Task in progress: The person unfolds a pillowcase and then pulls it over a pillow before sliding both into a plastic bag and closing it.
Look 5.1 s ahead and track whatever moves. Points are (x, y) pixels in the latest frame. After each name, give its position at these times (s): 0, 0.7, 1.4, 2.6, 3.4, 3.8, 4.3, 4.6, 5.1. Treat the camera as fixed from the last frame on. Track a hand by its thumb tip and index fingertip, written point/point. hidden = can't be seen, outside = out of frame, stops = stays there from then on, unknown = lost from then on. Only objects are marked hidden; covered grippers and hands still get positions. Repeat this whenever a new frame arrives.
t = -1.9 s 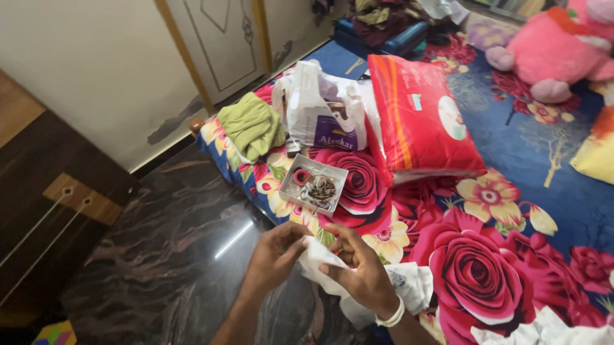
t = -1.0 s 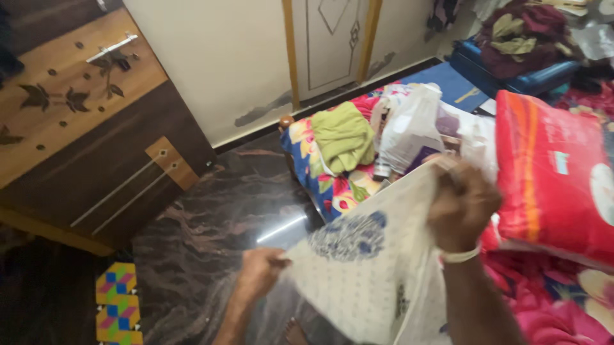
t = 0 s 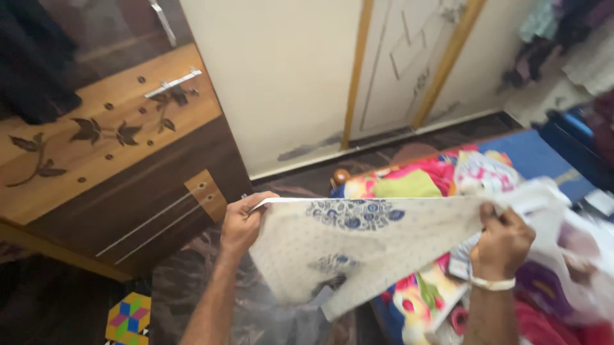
white pillowcase with blue floral print: (345, 244) (276, 147) (256, 33) (288, 52) (308, 99) (326, 164) outside outside outside
left hand: (265, 206)/(276, 198) (250, 60)/(240, 57) outside (248, 3)/(251, 3) (278, 38)/(280, 41) (299, 80)/(301, 81) (394, 198)/(404, 204) (416, 256)/(420, 252) (454, 229)/(451, 237)
right hand: (482, 206)/(486, 206) (343, 149)/(342, 147) (275, 71)/(275, 70) (338, 86)/(338, 85) (370, 172)/(369, 173) outside outside outside outside

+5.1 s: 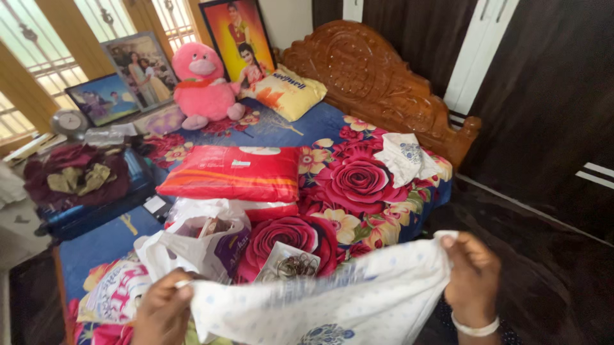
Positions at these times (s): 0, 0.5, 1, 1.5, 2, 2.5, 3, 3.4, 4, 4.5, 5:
white pillowcase with blue floral print: (326, 302) (365, 318) (431, 298) (477, 249) (498, 237) (480, 279) (457, 265) (473, 268) (471, 279) (512, 288) (513, 282)
left hand: (185, 293)/(193, 295) (384, 292)/(382, 274) (447, 234)/(444, 230) (455, 200)/(447, 200) (443, 198)/(439, 199) (441, 207)/(435, 208) (420, 200)/(415, 202) (389, 194)/(383, 195) (367, 223)/(360, 212) (475, 239)/(475, 234) (524, 266)/(534, 245)
right hand: (450, 243)/(445, 241) (386, 275)/(384, 269) (424, 279)/(421, 272) (499, 246)/(496, 245) (588, 233)/(594, 222) (541, 288)/(532, 274) (574, 282)/(570, 272) (601, 268)/(599, 257) (574, 259)/(578, 250) (500, 244)/(504, 234) (530, 246)/(523, 238)

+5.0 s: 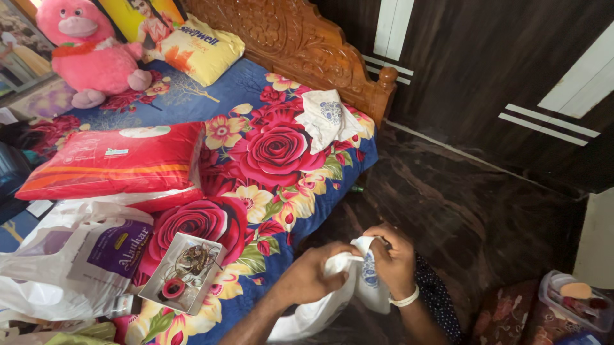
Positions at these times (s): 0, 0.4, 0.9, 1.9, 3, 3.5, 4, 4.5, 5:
white pillowcase with blue floral print: (341, 292) (346, 291) (353, 278) (377, 262) (365, 239) (393, 207) (392, 273) (342, 272) (323, 181)
left hand: (346, 277)/(359, 252) (343, 272)/(348, 251) (340, 275)/(346, 253) (326, 284)/(324, 286) (300, 251)/(300, 247) (315, 223)/(317, 205) (340, 284)/(333, 260) (343, 226)/(342, 198) (299, 209)/(296, 200)
right hand: (374, 241)/(366, 235) (369, 237)/(371, 233) (402, 229)/(402, 228) (394, 242)/(392, 233) (401, 232)/(403, 214) (430, 207)/(439, 190) (420, 273)/(423, 273) (344, 237)/(344, 231) (346, 143)/(345, 142)

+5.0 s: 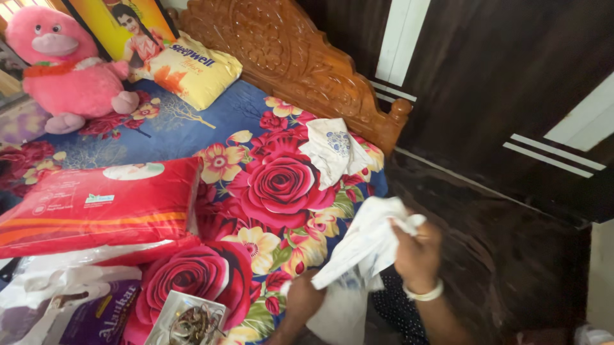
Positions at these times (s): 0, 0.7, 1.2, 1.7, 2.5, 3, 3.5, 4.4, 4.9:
white pillowcase with blue floral print: (360, 259) (332, 193) (313, 184) (336, 173) (328, 173) (314, 157) (314, 162) (317, 141) (323, 138)
left hand: (326, 283)/(321, 270) (202, 199)/(203, 192) (291, 158)/(292, 144) (330, 173)/(303, 146) (314, 180)/(305, 177) (226, 169)/(220, 175) (218, 154)/(217, 158) (218, 136)/(213, 139) (218, 130)/(211, 135)
right hand: (393, 224)/(392, 222) (445, 149)/(435, 147) (360, 177)/(358, 168) (316, 140)/(308, 143) (316, 121)/(308, 123) (340, 71)/(339, 74) (344, 74)/(341, 74) (354, 68)/(350, 67) (371, 63)/(366, 60)

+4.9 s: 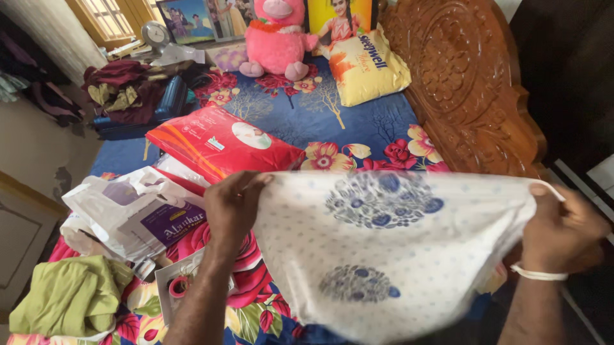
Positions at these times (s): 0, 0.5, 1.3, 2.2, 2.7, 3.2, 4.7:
white pillowcase with blue floral print: (379, 249) (380, 260) (382, 247) (332, 157) (310, 188) (307, 189) (321, 194)
left hand: (268, 174)/(263, 172) (271, 186)/(273, 177) (273, 165)/(273, 171) (235, 107)/(236, 100) (290, 145)/(287, 152) (256, 121)/(257, 128) (317, 216)/(316, 215)
right hand: (535, 198)/(530, 190) (526, 205)/(533, 203) (548, 205)/(545, 205) (420, 103)/(417, 106) (293, 145)/(297, 142) (345, 198)/(345, 194) (360, 204)/(355, 197)

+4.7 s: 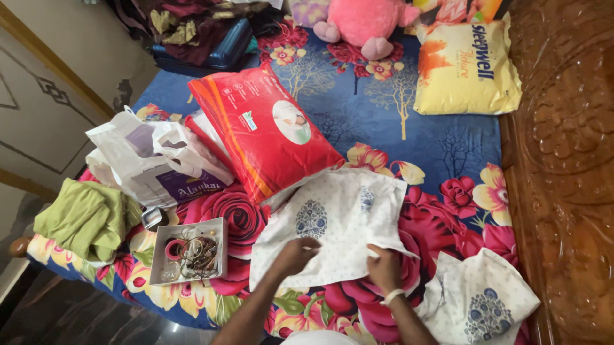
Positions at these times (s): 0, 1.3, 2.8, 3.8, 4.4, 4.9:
white pillowcase with blue floral print: (331, 225) (314, 241) (310, 252) (308, 250) (312, 249) (303, 263)
left hand: (317, 251)/(317, 247) (360, 253)/(355, 241) (349, 246)/(348, 242) (339, 270)/(343, 259) (311, 220)/(315, 217) (317, 233)/(315, 225)
right hand: (371, 256)/(368, 244) (365, 270)/(363, 238) (372, 252)/(378, 240) (350, 275)/(345, 269) (363, 293)/(351, 286) (322, 241)/(323, 232)

